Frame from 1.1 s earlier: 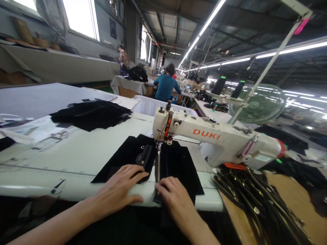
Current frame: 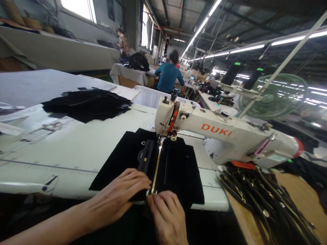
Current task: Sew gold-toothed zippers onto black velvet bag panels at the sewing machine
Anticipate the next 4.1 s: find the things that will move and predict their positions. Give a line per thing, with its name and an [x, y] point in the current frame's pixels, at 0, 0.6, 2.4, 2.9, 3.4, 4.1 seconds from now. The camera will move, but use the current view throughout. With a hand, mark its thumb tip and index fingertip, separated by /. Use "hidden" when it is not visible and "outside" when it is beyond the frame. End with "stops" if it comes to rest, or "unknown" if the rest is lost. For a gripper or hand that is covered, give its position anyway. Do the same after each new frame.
black velvet bag piece with gold zipper: [152, 170] [150, 166] hidden [152, 161] [156, 151] [155, 141]
left hand: [130, 193]/[151, 190] [133, 209]/[157, 184] unknown
right hand: [157, 200]/[147, 196] [170, 165]/[158, 154] unknown

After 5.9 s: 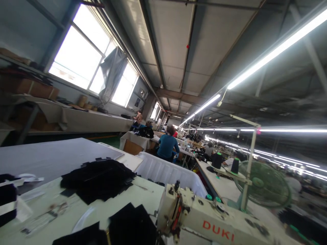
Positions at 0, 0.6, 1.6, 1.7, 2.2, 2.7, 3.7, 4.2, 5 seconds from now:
black velvet bag piece with gold zipper: [139, 235] outside outside outside outside outside outside outside outside

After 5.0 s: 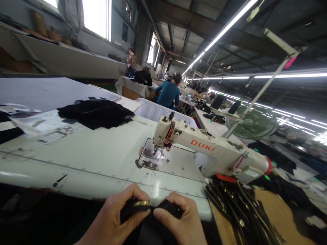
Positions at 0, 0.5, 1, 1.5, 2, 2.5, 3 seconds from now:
black velvet bag piece with gold zipper: [151, 228] [151, 234] [152, 234] outside outside outside [124, 239]
left hand: [150, 206]/[144, 212] [142, 215]/[150, 199] [133, 204]/[136, 215] [128, 236]/[143, 204] [133, 219]/[141, 201] [135, 217]/[138, 218] [126, 210]/[121, 209]
right hand: [152, 212]/[158, 213] [180, 199]/[178, 204] [187, 212]/[193, 199] [152, 223]/[146, 228] [148, 227]/[143, 233] [140, 236]/[144, 216] [139, 225]/[141, 222]

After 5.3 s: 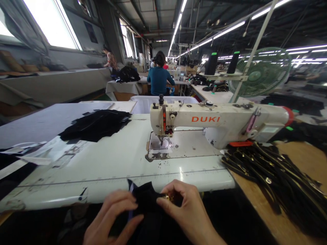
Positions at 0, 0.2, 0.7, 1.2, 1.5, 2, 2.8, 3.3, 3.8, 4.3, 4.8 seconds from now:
black velvet bag piece with gold zipper: [149, 214] [147, 221] [144, 224] [147, 222] [149, 225] [149, 227] [145, 236] [144, 236] [143, 230] stops
right hand: [160, 200]/[162, 200] [160, 206]/[161, 205] [161, 204]/[162, 207] [158, 207]/[159, 205] [155, 211]/[156, 207] [155, 212]/[156, 210] [155, 226]/[157, 229] [156, 220]/[155, 216] [156, 214]/[153, 212] [158, 213]/[154, 211] [154, 217]/[152, 210]

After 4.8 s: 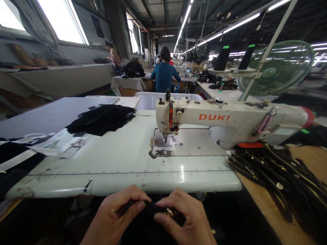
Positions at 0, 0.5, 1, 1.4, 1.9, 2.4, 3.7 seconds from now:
black velvet bag piece with gold zipper: [146, 227] [146, 230] [148, 231] [150, 232] [148, 239] [140, 242] [154, 223]
left hand: [145, 201]/[147, 207] [146, 207]/[147, 206] [146, 202]/[145, 209] [146, 206]/[148, 209] [148, 211]/[149, 215] [141, 217]/[142, 209] unknown
right hand: [157, 215]/[156, 208] [159, 211]/[157, 211] [156, 217]/[158, 208] [158, 217]/[158, 210] [152, 222]/[151, 208] [155, 223]/[154, 225] [162, 226]/[172, 208]

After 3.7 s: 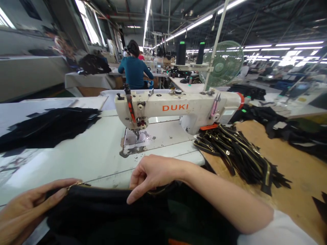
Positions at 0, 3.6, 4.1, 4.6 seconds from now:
right hand: [122, 215]/[138, 197] [261, 140]/[263, 143] unknown

